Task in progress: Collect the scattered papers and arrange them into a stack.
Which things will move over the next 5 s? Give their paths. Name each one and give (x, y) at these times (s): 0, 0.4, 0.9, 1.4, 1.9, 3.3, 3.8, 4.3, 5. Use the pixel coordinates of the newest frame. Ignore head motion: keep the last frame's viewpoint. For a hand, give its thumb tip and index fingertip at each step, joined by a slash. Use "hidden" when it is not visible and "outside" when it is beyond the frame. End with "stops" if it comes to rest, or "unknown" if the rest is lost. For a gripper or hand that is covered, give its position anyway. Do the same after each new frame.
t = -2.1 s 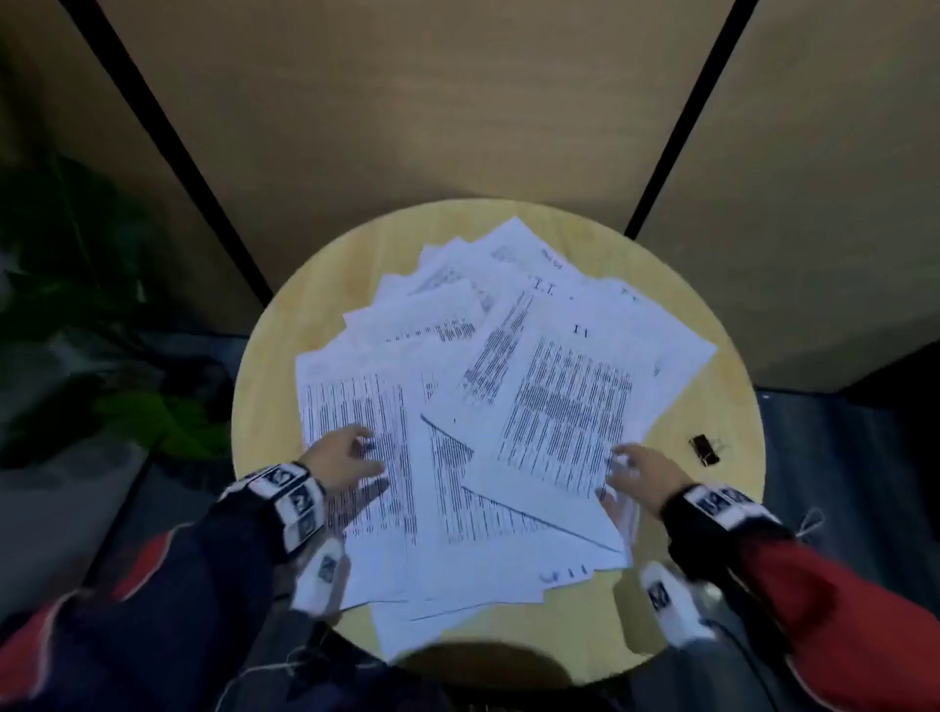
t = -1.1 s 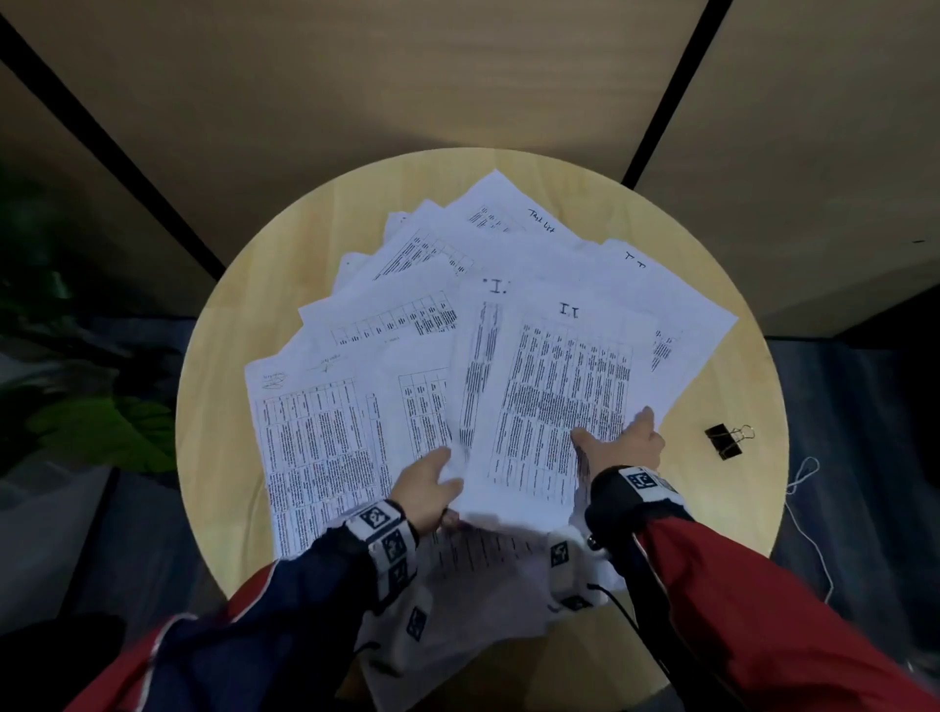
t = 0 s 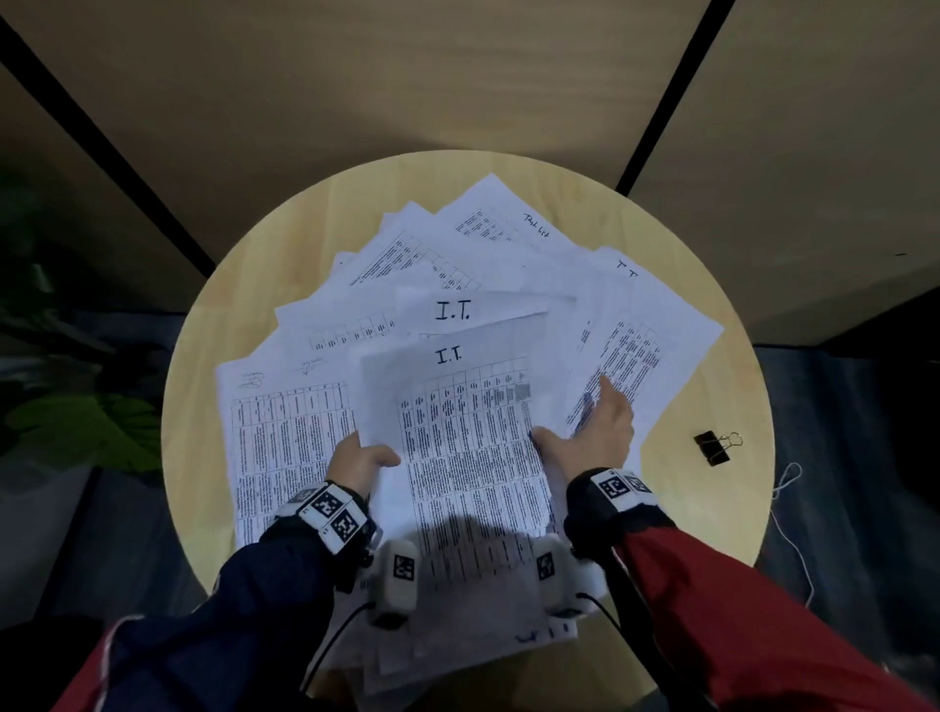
stack of printed papers: (463, 462) (484, 465) (426, 479) (464, 484) (435, 498) (457, 281) (354, 454) (389, 457) (409, 465)
bunch of printed sheets marked I.T.: (632, 345) (632, 345) (632, 345) (632, 345) (632, 345) (632, 345) (632, 345) (583, 383) (591, 353)
left hand: (405, 457)/(399, 443) (328, 416)/(275, 402) (366, 415)/(313, 399) (369, 418)/(337, 401) (381, 415)/(335, 426) (405, 318)/(378, 289) (278, 440)/(264, 432) (310, 455)/(292, 443) (329, 457)/(306, 444)
right hand: (534, 427)/(598, 376) (536, 433)/(560, 445) (477, 457)/(493, 423) (541, 461)/(559, 456) (506, 474)/(520, 449) (509, 323)/(530, 311) (552, 427)/(569, 416) (601, 442)/(617, 444) (625, 395)/(622, 386)

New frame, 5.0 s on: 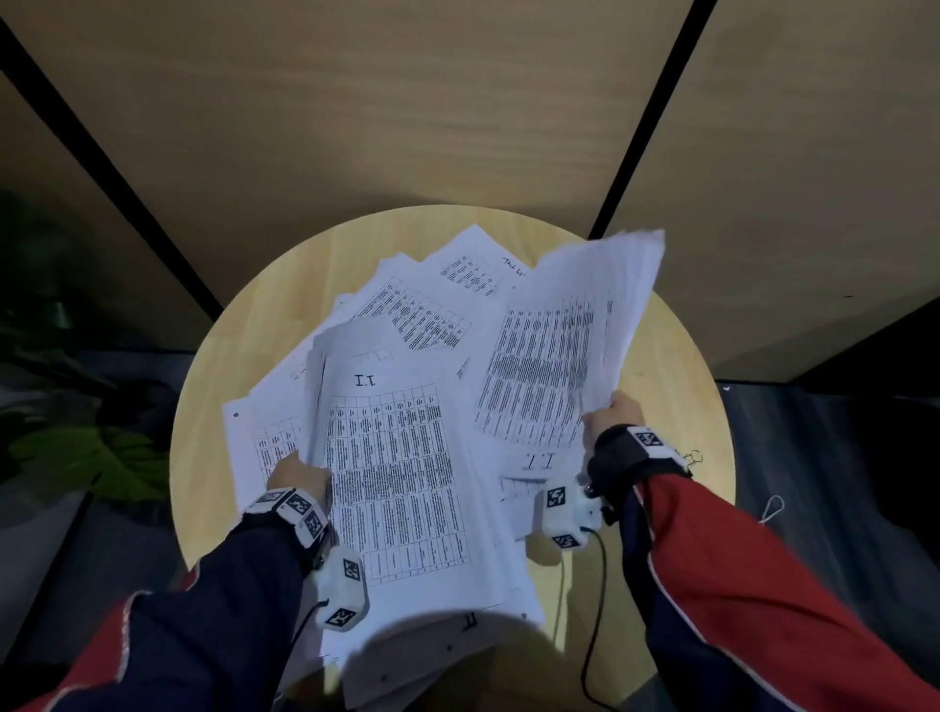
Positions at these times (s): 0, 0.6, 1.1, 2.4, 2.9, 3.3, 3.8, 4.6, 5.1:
stack of printed papers: (399, 482) (375, 503) (434, 468) (434, 288) (433, 291) (435, 296) (400, 302) (425, 317) (411, 334)
bunch of printed sheets marked I.T.: (551, 367) (538, 295) hidden hidden hidden hidden hidden hidden hidden
left hand: (325, 474)/(304, 463) (345, 478)/(321, 471) (349, 430)/(298, 466) (354, 315)/(324, 262) (389, 329)/(360, 267) (392, 321)/(369, 285) (379, 327)/(360, 287) (372, 313)/(340, 276) (364, 327)/(348, 283)
right hand: (594, 414)/(591, 408) (585, 378)/(590, 356) (525, 452)/(532, 441) (518, 309)/(544, 305) (495, 289)/(544, 250) (498, 286)/(542, 237) (405, 246)/(445, 106) (496, 325)/(504, 311) (485, 270)/(594, 146)

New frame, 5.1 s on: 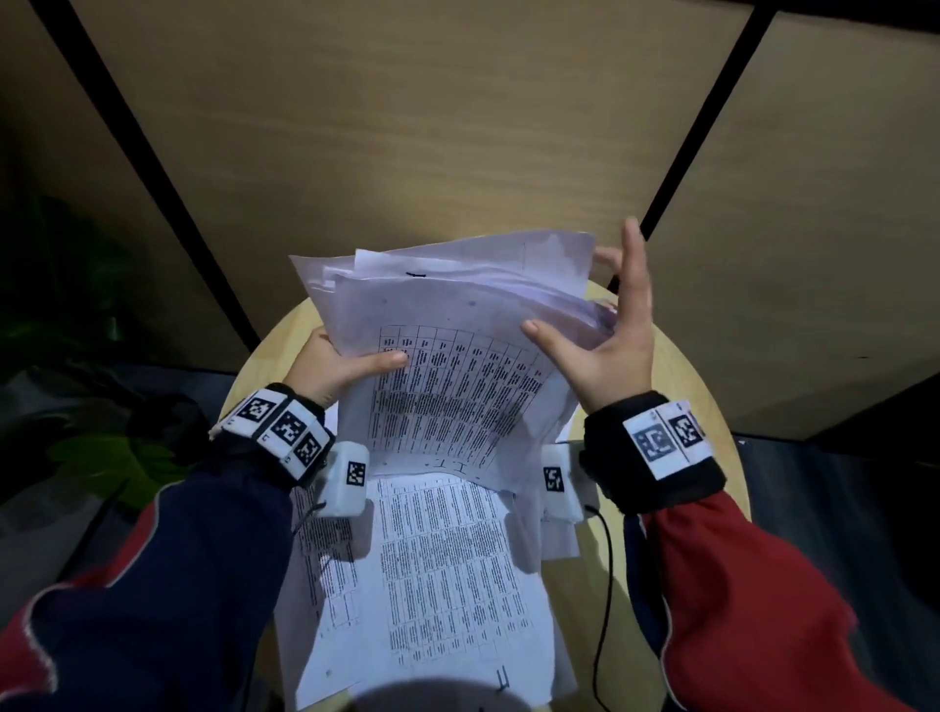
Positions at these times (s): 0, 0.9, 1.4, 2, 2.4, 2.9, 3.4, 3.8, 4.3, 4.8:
stack of printed papers: (455, 367) (458, 367) (333, 517) (343, 528) (364, 548) (336, 511) (364, 491) (368, 497) (375, 504) (364, 515)
bunch of printed sheets marked IT: (448, 573) (448, 573) (460, 538) (462, 514) (478, 520) (499, 531) (504, 488) (521, 465) (588, 263) (487, 450)
left hand: (413, 358)/(399, 318) (416, 377)/(395, 361) (266, 510)/(250, 524) (287, 518)/(266, 520) (318, 529)/(298, 528) (284, 499)/(266, 501) (308, 465)/(290, 459) (308, 464)/(302, 457) (311, 471)/(310, 458) (303, 472)/(307, 465)
right hand: (527, 315)/(628, 217) (488, 396)/(514, 356) (472, 545)/(509, 506) (498, 495)/(509, 502) (488, 514)/(516, 480) (541, 517)/(561, 496) (566, 477)/(570, 468) (610, 413)/(601, 405) (672, 278)/(683, 257) (532, 435)/(556, 422)

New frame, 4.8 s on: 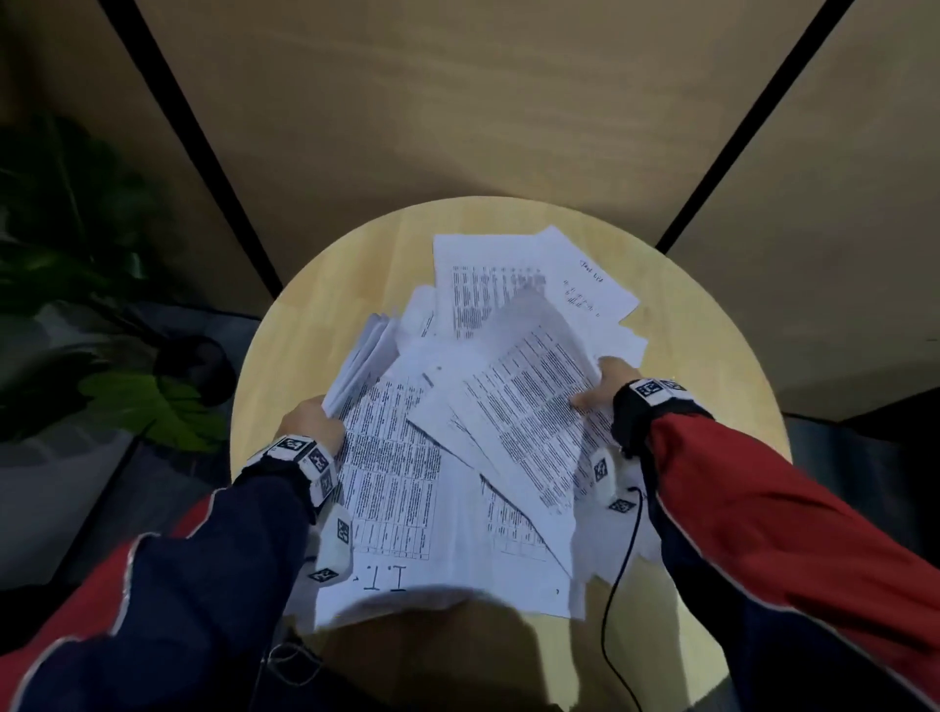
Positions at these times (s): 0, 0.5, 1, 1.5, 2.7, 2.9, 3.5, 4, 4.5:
stack of printed papers: (389, 473) (393, 472) (399, 471) (396, 474) (347, 466) (371, 477) (376, 474) (392, 473) (390, 468)
bunch of printed sheets marked IT: (529, 418) (528, 438) (582, 340) (537, 343) (534, 501) (522, 506) (515, 475) (575, 467) (583, 411)
left hand: (329, 426)/(332, 418) (337, 428)/(338, 420) (338, 432)/(333, 423) (335, 439)/(330, 433) (304, 448)/(281, 448) (325, 454)/(302, 448) (333, 455)/(309, 445) (339, 454)/(319, 444) (375, 447)/(349, 447)
right hand: (569, 403)/(595, 390) (572, 431)/(596, 407) (623, 331)/(635, 305) (569, 353)/(588, 362) (572, 492)/(592, 469) (566, 475)/(594, 435) (567, 461)/(578, 465) (646, 444)/(635, 427) (631, 403)/(651, 340)

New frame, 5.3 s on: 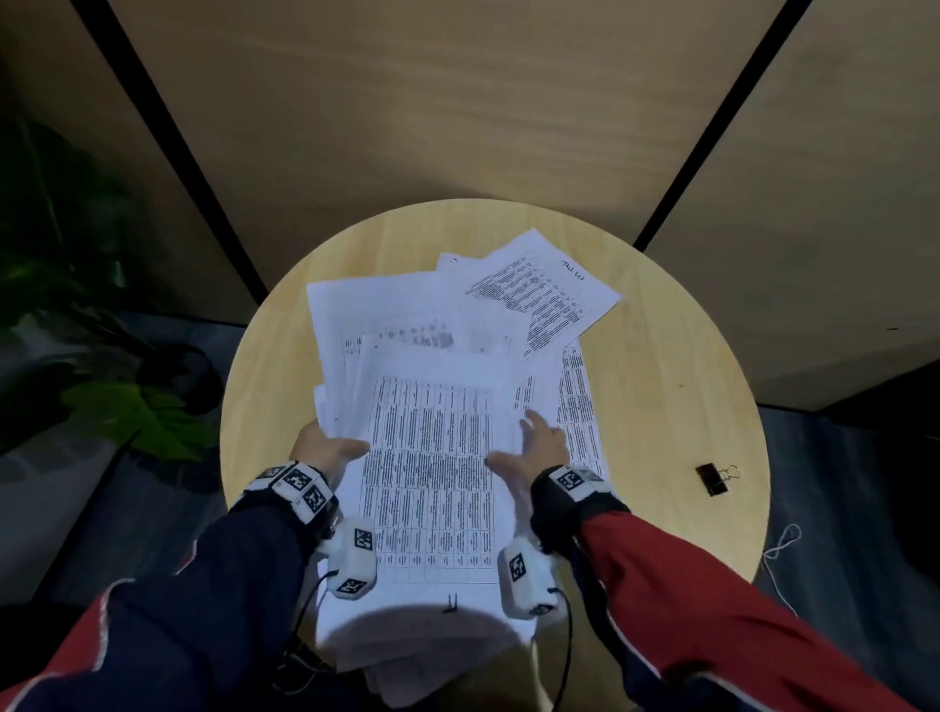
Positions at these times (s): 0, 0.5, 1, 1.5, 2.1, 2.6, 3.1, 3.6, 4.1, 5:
stack of printed papers: (426, 462) (497, 277) (510, 318) (497, 310) (473, 335) (483, 356) (500, 329) (516, 371) (501, 368) (494, 332)
left hand: (371, 446)/(357, 423) (424, 274)/(413, 251) (462, 347)/(444, 296) (435, 341)/(423, 301) (434, 348)/(404, 302) (430, 374)/(417, 305) (435, 311)/(415, 299) (477, 355)/(443, 277) (454, 344)/(436, 313) (451, 307)/(426, 294)
right hand: (489, 456)/(524, 411) (574, 312)/(582, 290) (570, 358)/(600, 335) (583, 288)/(681, 228) (498, 257)/(545, 160) (531, 356)/(583, 305) (585, 332)/(590, 323) (620, 305)/(639, 269) (403, 353)/(441, 226) (566, 335)/(569, 314)

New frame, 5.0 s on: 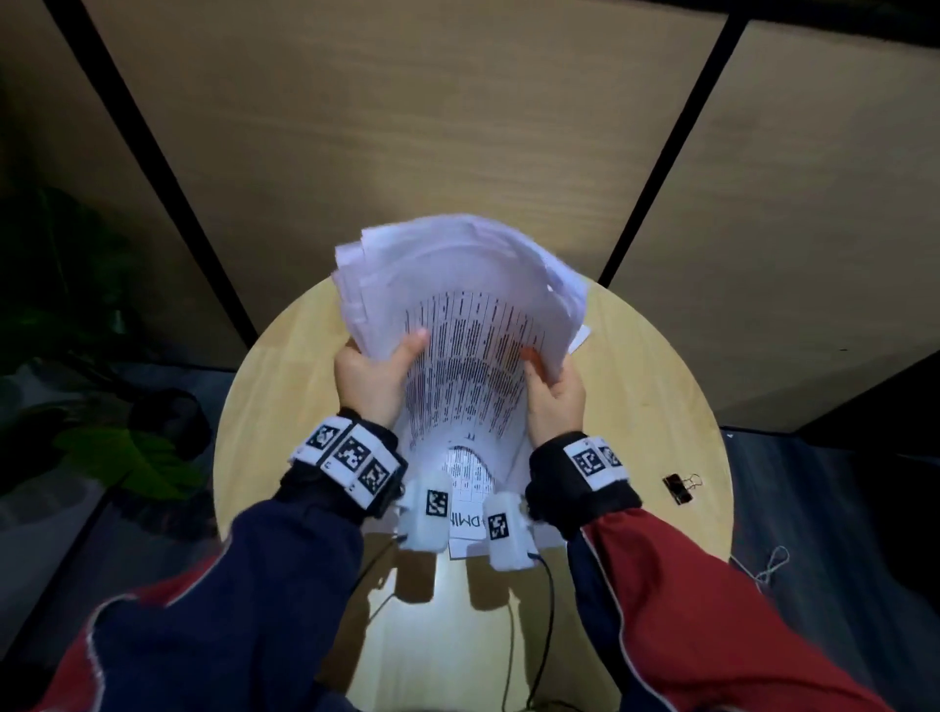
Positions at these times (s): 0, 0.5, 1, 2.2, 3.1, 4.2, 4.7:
stack of printed papers: (463, 352) (368, 375) (366, 469) (337, 461) (362, 465) (383, 481) (411, 471)
printed sheets marked ADMIN: (467, 506) (467, 506) (470, 417) (489, 430) (520, 456) (542, 344) (425, 459)
printed sheet titled Task List: hidden (513, 330) (513, 330) (583, 366) (530, 363) (561, 200) (438, 349)
left hand: (424, 331)/(402, 321) (317, 375)/(298, 366) (299, 456)/(298, 455) (284, 459)/(268, 459) (308, 455)/(289, 450) (334, 480)/(309, 477) (317, 406)/(321, 448)
right hand: (525, 353)/(528, 336) (530, 427)/(543, 412) (500, 446)/(538, 428) (562, 437)/(605, 418) (556, 454)/(574, 453) (610, 346)/(613, 318) (478, 442)/(499, 410)

